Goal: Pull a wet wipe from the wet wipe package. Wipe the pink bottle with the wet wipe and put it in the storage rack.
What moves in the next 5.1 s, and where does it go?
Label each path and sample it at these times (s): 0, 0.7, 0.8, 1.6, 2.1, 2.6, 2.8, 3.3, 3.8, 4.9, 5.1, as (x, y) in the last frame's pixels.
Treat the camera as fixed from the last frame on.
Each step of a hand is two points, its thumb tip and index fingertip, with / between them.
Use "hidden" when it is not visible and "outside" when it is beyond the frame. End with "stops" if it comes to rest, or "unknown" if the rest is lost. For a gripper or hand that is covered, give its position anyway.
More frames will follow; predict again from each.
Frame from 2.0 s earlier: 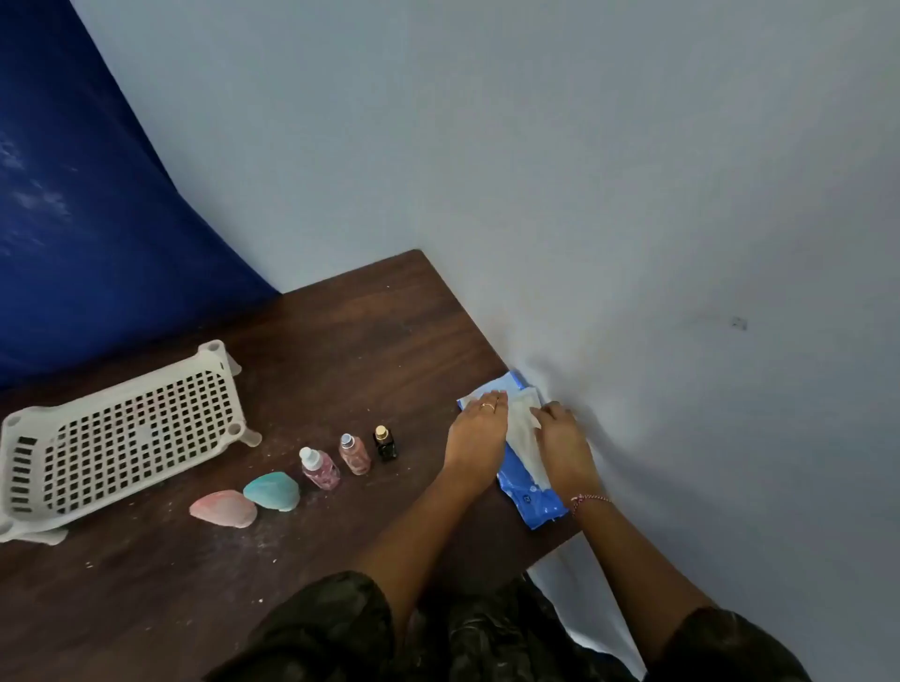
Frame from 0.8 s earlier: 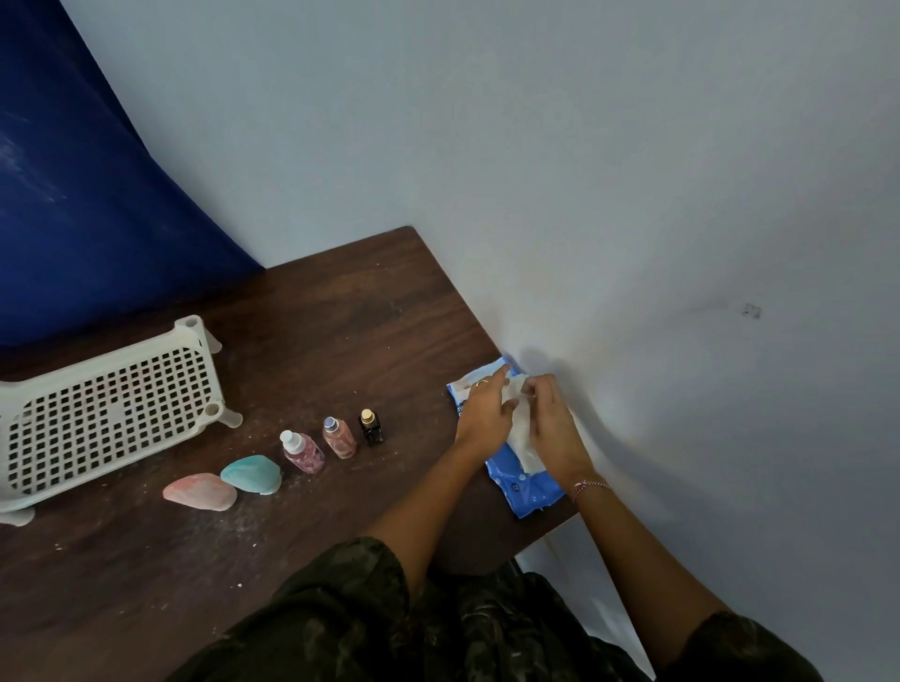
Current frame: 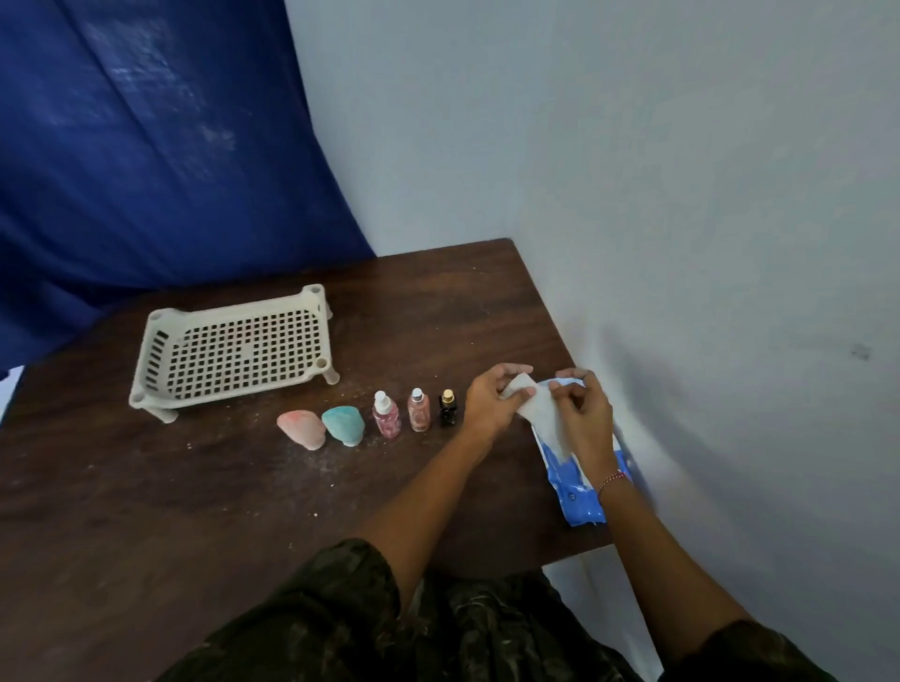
white wet wipe: (541, 406) (427, 378) (400, 372) (333, 364) (331, 404) (332, 460) (323, 460) (327, 453) (340, 451) (284, 479) (291, 480)
pink squeeze bottle: (301, 429) (301, 429) (301, 429) (301, 429) (301, 429) (301, 429) (301, 429) (301, 429) (296, 450) (313, 499) (316, 494)
left hand: (529, 392)/(529, 373) (400, 356)/(400, 343) (375, 356)/(379, 344) (319, 375)/(319, 346) (326, 413)/(319, 389) (325, 464)/(312, 444) (279, 460)/(269, 439) (287, 431)/(276, 402) (274, 446)/(267, 427) (295, 490)/(292, 482) (299, 485)/(297, 468)
right hand: (554, 382)/(557, 376) (441, 364)/(434, 367) (416, 370)/(417, 358) (339, 351)/(354, 330) (343, 406)/(345, 390) (343, 455)/(341, 440) (339, 452)/(335, 441) (348, 462)/(343, 447) (343, 460)/(350, 435) (314, 489)/(299, 469) (318, 490)/(305, 474)

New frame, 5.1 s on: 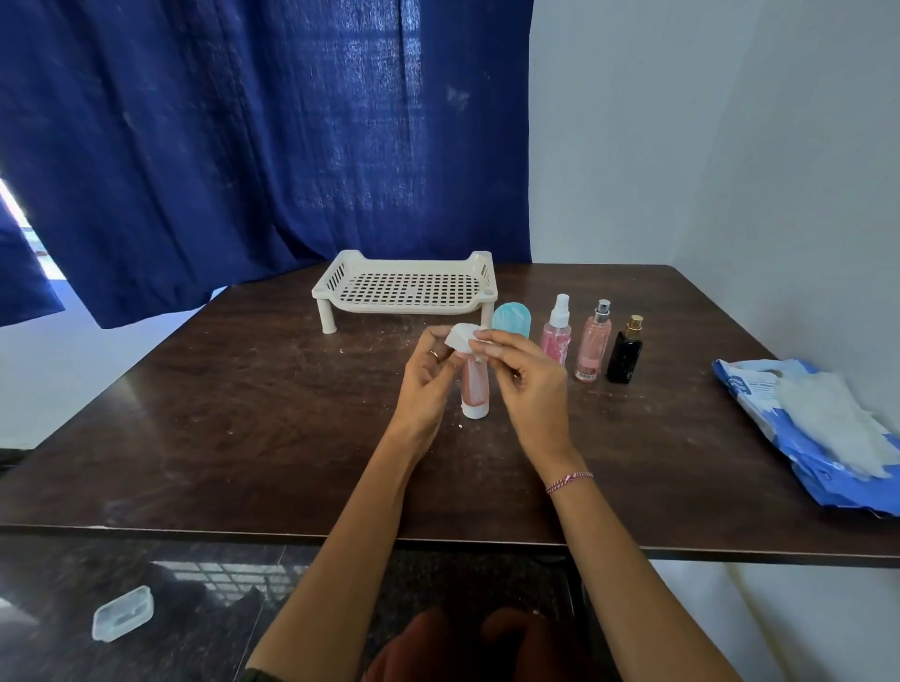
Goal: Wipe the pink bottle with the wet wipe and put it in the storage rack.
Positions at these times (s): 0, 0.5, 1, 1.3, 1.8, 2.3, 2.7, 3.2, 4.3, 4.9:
white wet wipe: (463, 337) (480, 333) (472, 340) (469, 353) (469, 365) (467, 375) (460, 388) (458, 348) (465, 389) (468, 343)
pink squeeze bottle: (475, 381) (476, 378) (475, 377) (475, 373) (473, 369) (471, 363) (465, 362) stops
left hand: (468, 350)/(469, 333) (471, 349)/(469, 328) (469, 348)/(480, 322) (478, 343)/(485, 318) (464, 333)/(463, 316) (460, 333)/(471, 315) (451, 334)/(468, 319) (454, 335)/(474, 323) (444, 334)/(466, 326) (443, 334)/(465, 323)
right hand: (487, 361)/(479, 334) (494, 347)/(494, 319) (486, 347)/(485, 327) (484, 366)/(480, 346) (478, 371)/(475, 354) (471, 385)/(473, 366) (469, 393)/(466, 385) (470, 356)/(470, 342) (475, 397)/(471, 387) (483, 347)/(477, 336)

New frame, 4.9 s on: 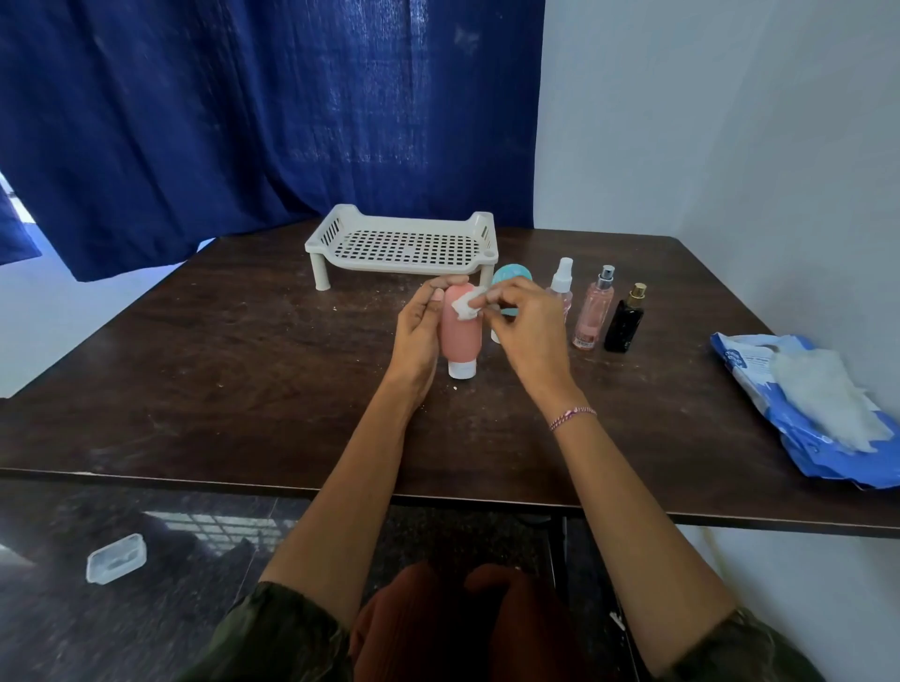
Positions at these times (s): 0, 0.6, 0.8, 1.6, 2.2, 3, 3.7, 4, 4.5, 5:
white wet wipe: (467, 304) (472, 304) (463, 298) (464, 351) (456, 347) (480, 347) (465, 328) (454, 337) (456, 326) (461, 318)
left hand: (441, 294)/(464, 283) (442, 292)/(464, 284) (439, 295)/(456, 284) (467, 305)/(446, 278) (450, 301)/(452, 277) (444, 306)/(454, 282) (451, 310)/(461, 283) (456, 309)/(466, 281) (466, 315)/(472, 281) (465, 312)/(475, 282)
right hand: (482, 309)/(477, 298) (483, 304)/(479, 292) (479, 296)/(475, 281) (477, 363)/(463, 353) (463, 355)/(461, 340) (482, 348)/(486, 335) (475, 343)/(474, 327) (466, 348)/(461, 328) (468, 341)/(466, 321) (467, 340)/(470, 317)

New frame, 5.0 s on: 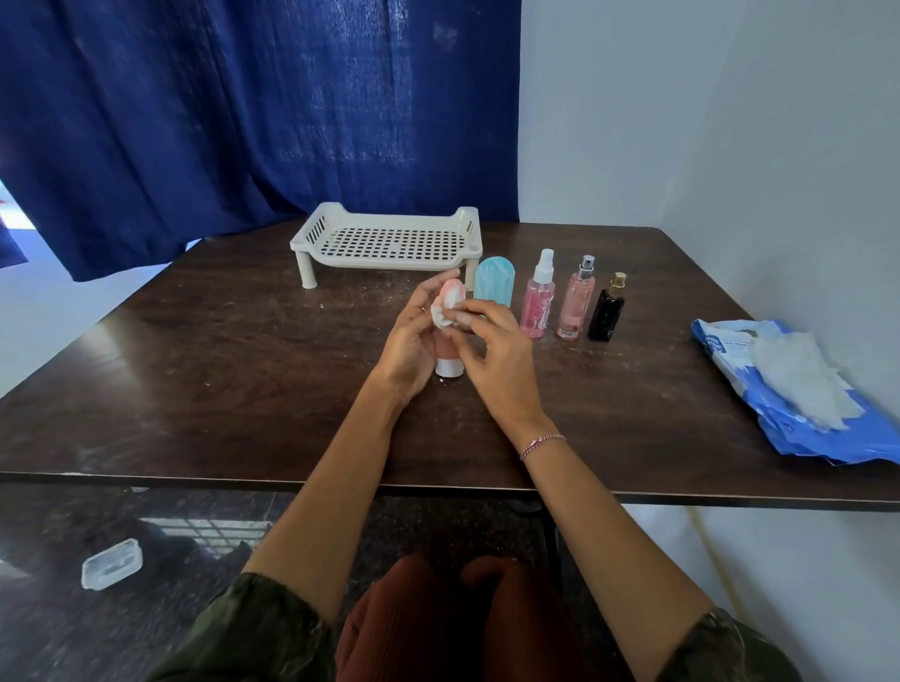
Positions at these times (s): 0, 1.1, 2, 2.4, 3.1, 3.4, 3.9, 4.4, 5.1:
white wet wipe: (444, 311) (471, 299) (444, 287) (470, 282) (462, 319) (448, 305) (447, 292) (438, 346) (449, 331)
pink squeeze bottle: (447, 330) (454, 330) (454, 329) (454, 328) (442, 323) (440, 324) (440, 325) (420, 312) (421, 320)
left hand: (448, 305)/(458, 275) (449, 302)/(466, 278) (451, 305)/(465, 282) (449, 301)/(465, 282) (433, 293)/(451, 284) (426, 292)/(442, 283) (421, 290)/(439, 282) (392, 291)/(401, 282) (412, 289)/(424, 291)
right hand: (451, 332)/(453, 309) (476, 304)/(476, 279) (462, 287)/(449, 274) (480, 285)/(470, 268) (469, 319)/(472, 301) (457, 312)/(460, 300) (456, 295)/(457, 282) (447, 347)/(445, 331) (453, 337)/(451, 321)

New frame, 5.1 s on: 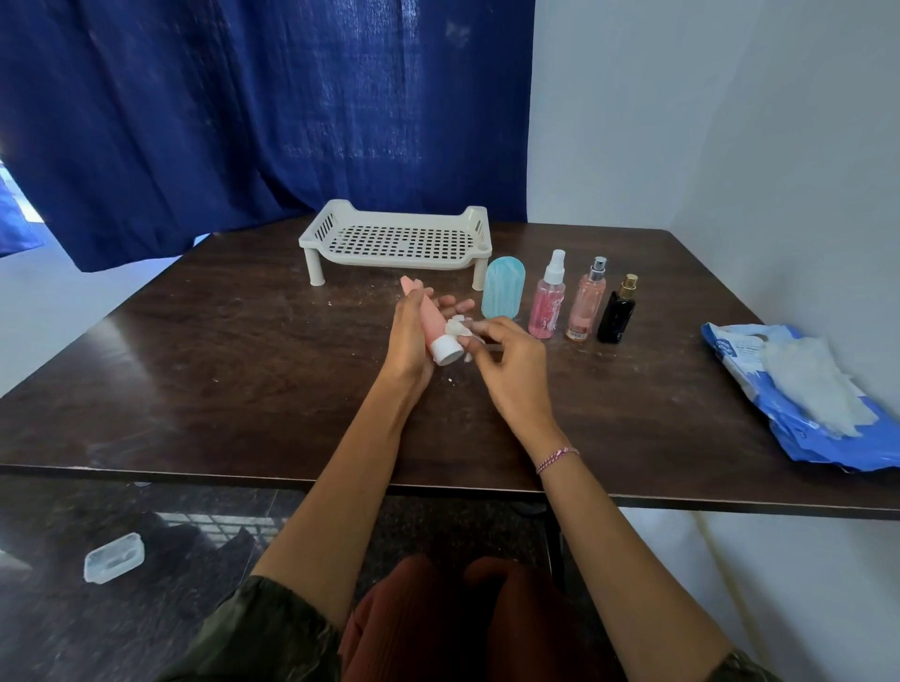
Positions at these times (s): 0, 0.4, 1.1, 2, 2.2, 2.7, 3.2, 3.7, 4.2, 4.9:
white wet wipe: (460, 330) (471, 314) (453, 315) (434, 336) (443, 327) (441, 287) (451, 286) (448, 322) (463, 313) (464, 340)
pink squeeze bottle: (430, 319) (430, 314) (421, 304) (433, 305) (450, 308) (446, 324) (448, 324) (438, 316) (445, 317) (421, 304)
left hand: (422, 288)/(434, 290) (404, 282)/(429, 292) (407, 275)/(427, 289) (417, 283)/(449, 279) (428, 286)/(469, 288) (433, 295)/(461, 292) (432, 287)/(465, 294) (416, 282)/(447, 292) (422, 285)/(444, 295) (395, 280)/(407, 275)
right hand: (464, 336)/(462, 320) (477, 327)/(474, 314) (462, 333)/(468, 303) (451, 344)/(450, 327) (456, 329)/(455, 315) (456, 293)/(455, 281) (467, 285)/(465, 274) (460, 330)/(457, 315) (472, 319)/(473, 302) (467, 348)/(470, 338)

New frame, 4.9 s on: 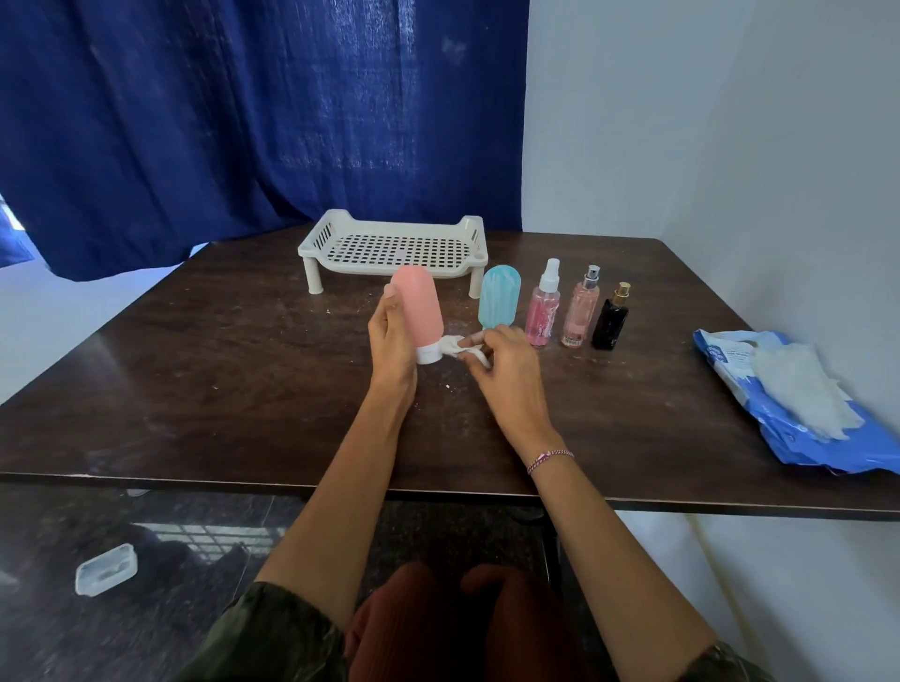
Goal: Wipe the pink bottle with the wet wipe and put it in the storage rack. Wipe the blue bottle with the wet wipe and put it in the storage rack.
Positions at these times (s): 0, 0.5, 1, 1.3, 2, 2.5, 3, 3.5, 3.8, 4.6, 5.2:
white wet wipe: (461, 347) (471, 357) (471, 378) (471, 378) (471, 378) (471, 378) (471, 378) (471, 378) (471, 378) (471, 378) (479, 370)
pink squeeze bottle: (419, 312) (424, 313) (430, 313) (400, 292) (327, 214) (326, 223) stops
blue squeeze bottle: (499, 297) (499, 297) (499, 297) (499, 297) (499, 297) (499, 297) (499, 297) (499, 297) (499, 303) (450, 314) (440, 311)
left hand: (394, 289)/(405, 283) (401, 286)/(417, 281) (405, 288)/(427, 289) (372, 273)/(385, 273) (298, 216)/(315, 214) (293, 225)/(310, 226) (337, 209)/(345, 200) (475, 276)/(477, 258) (481, 282)/(488, 269) (447, 284)/(460, 286) (420, 280)/(442, 272)
right hand: (464, 355)/(467, 345) (442, 360)/(463, 351) (436, 318)/(449, 301) (402, 293)/(421, 278) (335, 221)/(350, 212) (335, 235)/(350, 221) (384, 203)/(398, 181) (521, 263)/(518, 245) (519, 272)/(516, 258) (474, 303)/(478, 273) (475, 371)/(469, 352)

